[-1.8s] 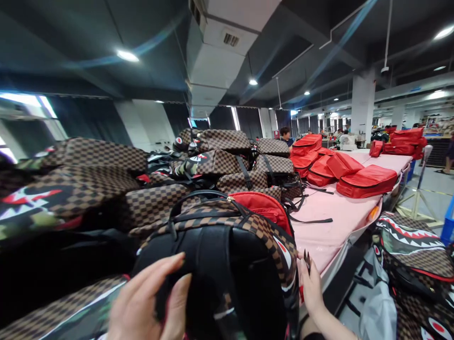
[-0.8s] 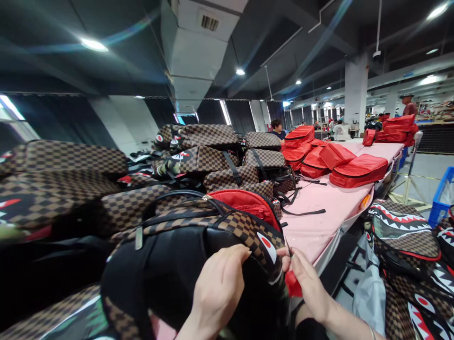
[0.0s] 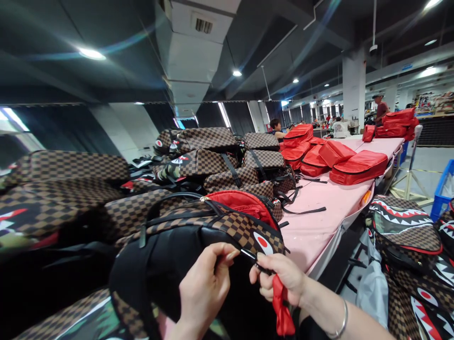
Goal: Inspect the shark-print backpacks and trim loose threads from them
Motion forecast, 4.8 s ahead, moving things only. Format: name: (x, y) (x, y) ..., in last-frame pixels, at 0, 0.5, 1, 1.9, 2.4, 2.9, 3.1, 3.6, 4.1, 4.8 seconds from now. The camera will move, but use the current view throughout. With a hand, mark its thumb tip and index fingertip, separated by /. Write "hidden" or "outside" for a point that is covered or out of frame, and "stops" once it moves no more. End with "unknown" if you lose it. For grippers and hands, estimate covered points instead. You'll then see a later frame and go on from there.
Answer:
checkered shark-print backpack: (197, 266) (195, 277) (199, 286) (207, 262) (212, 266) (214, 268) (218, 262) (215, 263) (215, 268) (217, 268)
thread snips with red ribbon: (258, 263) (258, 263) (267, 251) (234, 230) (228, 240) (231, 245) (233, 245) (234, 241) (220, 236) (213, 234)
left hand: (227, 253)/(232, 254) (220, 265)/(224, 268) (92, 274)/(109, 257) (194, 271)/(161, 247) (186, 247)/(184, 224) (187, 247)/(197, 236) (211, 232)/(212, 235) (183, 233)/(193, 232) (169, 226)/(176, 231) (177, 232)/(183, 234)
right hand: (259, 254)/(255, 281) (261, 253)/(257, 276) (255, 258)/(258, 240) (218, 234)/(229, 241) (203, 262)/(210, 245) (213, 260)/(221, 255) (215, 261)/(221, 255) (224, 244)/(226, 244) (215, 241)/(220, 239) (209, 239)/(218, 236)

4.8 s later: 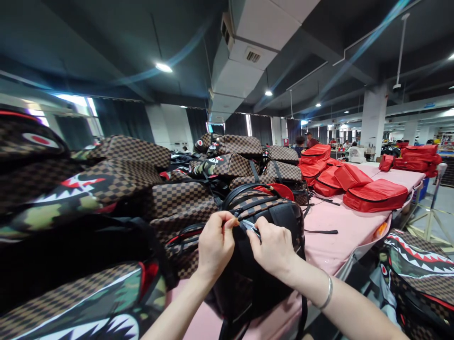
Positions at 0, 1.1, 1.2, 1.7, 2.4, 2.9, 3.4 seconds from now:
checkered shark-print backpack: (254, 260) (254, 255) (253, 256) (253, 262) (269, 261) (264, 264) (265, 265)
thread snips with red ribbon: (253, 229) (256, 232) (256, 236) (261, 238) (278, 218) stops
left hand: (230, 219)/(233, 222) (220, 219)/(223, 225) (200, 217)/(204, 228) (214, 238)/(219, 233) (249, 234)/(239, 219) (252, 220)/(252, 222) (256, 218)/(253, 221)
right hand: (250, 233)/(256, 231) (252, 235)/(255, 234) (255, 237)/(257, 233) (250, 249)/(258, 215) (277, 223)/(276, 214) (275, 222)/(274, 215) (270, 224)/(272, 220)

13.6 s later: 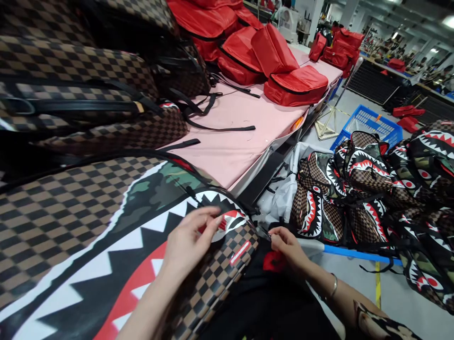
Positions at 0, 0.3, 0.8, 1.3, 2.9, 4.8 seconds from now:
checkered shark-print backpack: (124, 250) (121, 258) (117, 255) (113, 278) (107, 283) (117, 285)
thread snips with red ribbon: (270, 235) (274, 243) (260, 249) (263, 268) (238, 271) (243, 248)
left hand: (223, 222)/(221, 223) (244, 255)/(241, 245) (247, 240)/(247, 244) (203, 269)/(204, 264) (224, 266)/(219, 264) unknown
right hand: (270, 239)/(269, 238) (271, 249)/(271, 246) (262, 257)/(261, 250) (266, 258)/(257, 274) (245, 264)/(236, 287) (248, 247)/(245, 248)

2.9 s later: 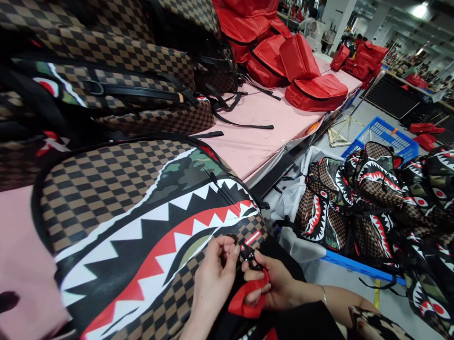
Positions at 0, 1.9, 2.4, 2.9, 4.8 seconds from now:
thread snips with red ribbon: (248, 255) (255, 235) (272, 217) (267, 223) hidden
right hand: (254, 251)/(246, 269) (260, 234)/(256, 235) (271, 222)/(270, 220) (269, 226)/(267, 225) unknown

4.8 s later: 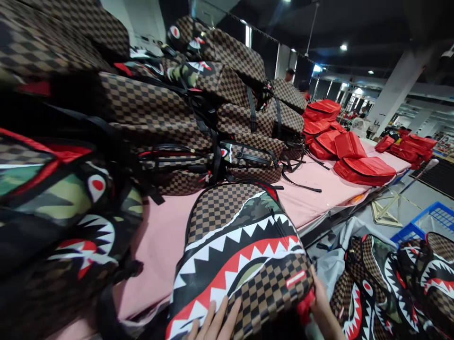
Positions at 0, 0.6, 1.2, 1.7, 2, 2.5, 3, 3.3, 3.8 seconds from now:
checkered shark-print backpack: hidden (248, 252) (249, 247) (251, 246) (251, 246) (249, 246) (254, 246) stops
thread snips with red ribbon: hidden (247, 298) (238, 308) (214, 332) (210, 334) (209, 333) (212, 305) (207, 332) (208, 302)

